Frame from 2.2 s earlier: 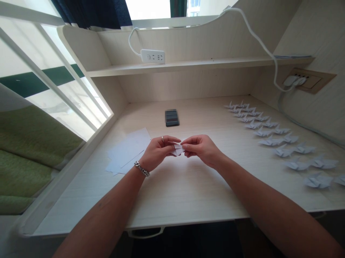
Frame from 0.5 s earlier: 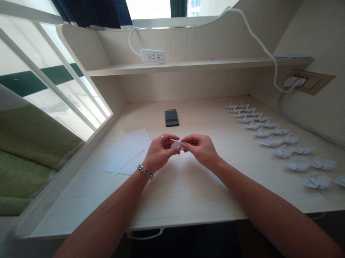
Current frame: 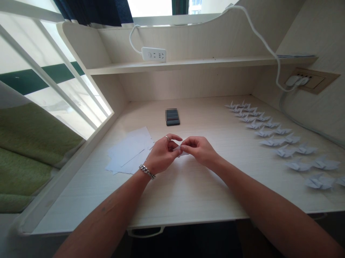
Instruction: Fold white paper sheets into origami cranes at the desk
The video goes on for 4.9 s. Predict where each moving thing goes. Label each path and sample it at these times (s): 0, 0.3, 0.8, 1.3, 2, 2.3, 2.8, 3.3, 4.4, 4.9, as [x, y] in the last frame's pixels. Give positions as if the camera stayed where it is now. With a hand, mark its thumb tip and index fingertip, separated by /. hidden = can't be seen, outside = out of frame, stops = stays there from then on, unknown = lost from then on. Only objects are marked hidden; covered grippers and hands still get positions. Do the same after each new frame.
partly folded white origami paper: [181, 150] [181, 150] [179, 148] [178, 146] [176, 143] [177, 143] [176, 143] [176, 142] [177, 144] [178, 147]
left hand: [185, 151]/[182, 141] [185, 151]/[182, 142] [183, 148]/[177, 139] [183, 145]/[180, 147] [179, 141]/[175, 143] [179, 141]/[177, 142] [179, 141]/[176, 141] [179, 140]/[176, 141] [181, 142]/[179, 144] [181, 144]/[180, 147]
right hand: [181, 147]/[180, 148] [181, 147]/[181, 149] [183, 146]/[183, 149] [183, 146]/[182, 149] [186, 139]/[185, 143] [184, 142]/[184, 145] [183, 140]/[184, 145] [185, 138]/[184, 143] [182, 144]/[183, 149] [183, 145]/[183, 149]

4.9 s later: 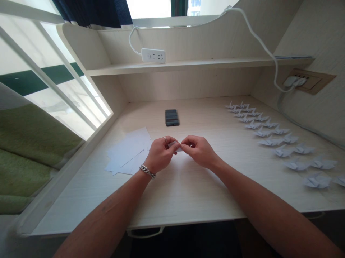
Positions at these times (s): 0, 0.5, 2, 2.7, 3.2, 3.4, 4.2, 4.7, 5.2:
partly folded white origami paper: [177, 147] [172, 143] [186, 148] [187, 146] [179, 145] [181, 148] [181, 141] stops
left hand: [180, 144]/[179, 147] [173, 138]/[171, 142] [178, 149]/[180, 153] [178, 147]/[178, 151] [181, 143]/[179, 146] [182, 145]/[180, 149] [180, 144]/[180, 137] [180, 141]/[180, 144] [180, 140]/[180, 147]
right hand: [182, 145]/[182, 150] [187, 146]/[186, 149] [190, 139]/[191, 143] [191, 137]/[191, 141] [184, 144]/[184, 146] [186, 147]/[185, 150] [185, 138]/[185, 141] [183, 138]/[185, 137] [185, 138]/[182, 136]

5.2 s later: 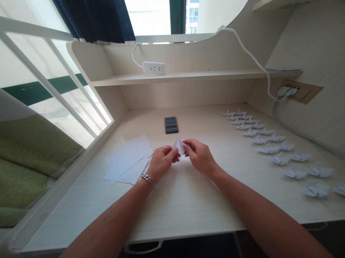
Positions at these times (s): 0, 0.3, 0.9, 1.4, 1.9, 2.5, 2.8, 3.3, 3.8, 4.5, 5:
left hand: [180, 149]/[179, 155] [179, 148]/[179, 148] [179, 147]/[179, 151] [180, 149]/[180, 151] [181, 150]/[181, 151] [180, 150]/[181, 151] [180, 151]/[181, 150] [179, 149]/[178, 146] [178, 149]/[178, 148] stops

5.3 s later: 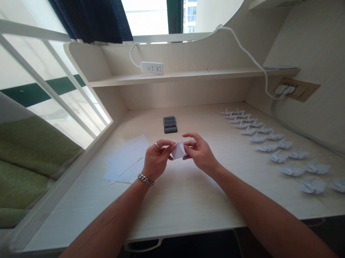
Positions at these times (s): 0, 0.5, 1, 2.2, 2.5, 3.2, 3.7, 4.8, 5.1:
partly folded white origami paper: [179, 150] [177, 150] [178, 152] [181, 148] [177, 148] [180, 152] [182, 150] [170, 152] [172, 153]
left hand: [175, 146]/[174, 146] [176, 146]/[175, 145] [177, 148]/[175, 151] [181, 155]/[180, 141] [178, 152]/[179, 143] [178, 150]/[180, 152] [184, 158]/[183, 147] [178, 147]/[179, 153] [180, 150]/[182, 148]
right hand: [183, 147]/[181, 138] [180, 150]/[178, 149] [180, 151]/[179, 150] [179, 150]/[176, 149] [178, 156]/[172, 151] [182, 152]/[182, 149] [183, 147]/[183, 149] [176, 154]/[173, 147] [176, 154]/[175, 147]

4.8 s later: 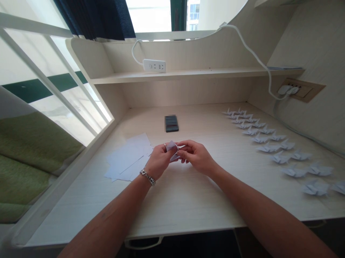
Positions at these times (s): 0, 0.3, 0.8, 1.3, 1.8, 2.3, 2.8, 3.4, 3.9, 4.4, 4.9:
partly folded white origami paper: [172, 150] [174, 152] [176, 153] [178, 152] [181, 158] [177, 151] [179, 149] [181, 151] [184, 148] stops
left hand: [180, 146]/[181, 152] [182, 149]/[185, 147] [184, 149]/[185, 145] [184, 152]/[183, 145] [184, 161]/[185, 160] [180, 151]/[181, 141] [180, 152]/[182, 145] [183, 148]/[182, 146] [178, 145]/[181, 143] [183, 148]/[183, 146] [182, 147]/[181, 147]
right hand: [178, 152]/[175, 146] [178, 153]/[177, 146] [178, 151]/[178, 147] [183, 150]/[179, 148] [181, 148]/[181, 148] [181, 150]/[179, 144] [183, 148]/[183, 143] [181, 148]/[181, 146] [183, 143]/[182, 144] [181, 147]/[182, 148] [181, 147]/[180, 146]

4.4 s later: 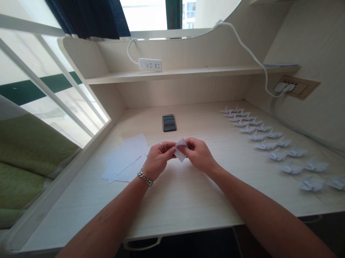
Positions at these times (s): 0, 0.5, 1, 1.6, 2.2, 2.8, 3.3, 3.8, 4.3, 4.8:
partly folded white origami paper: [181, 150] [180, 149] [179, 151] [180, 157] [180, 162] [180, 162] [181, 161] [178, 151] stops
left hand: [179, 148]/[180, 146] [178, 147]/[177, 146] [179, 148]/[176, 148] [182, 154]/[179, 156] [183, 161]/[179, 163] [183, 159]/[180, 162] [183, 157]/[181, 161] [180, 151]/[178, 147] [180, 151]/[178, 149] [179, 149]/[175, 148]
right hand: [178, 146]/[178, 147] [178, 147]/[177, 146] [179, 145]/[174, 145] [180, 150]/[178, 145] [181, 148]/[182, 143] [181, 143]/[180, 142] [181, 142]/[179, 142] [177, 148]/[177, 146] [175, 158]/[175, 145] [174, 160]/[174, 147]

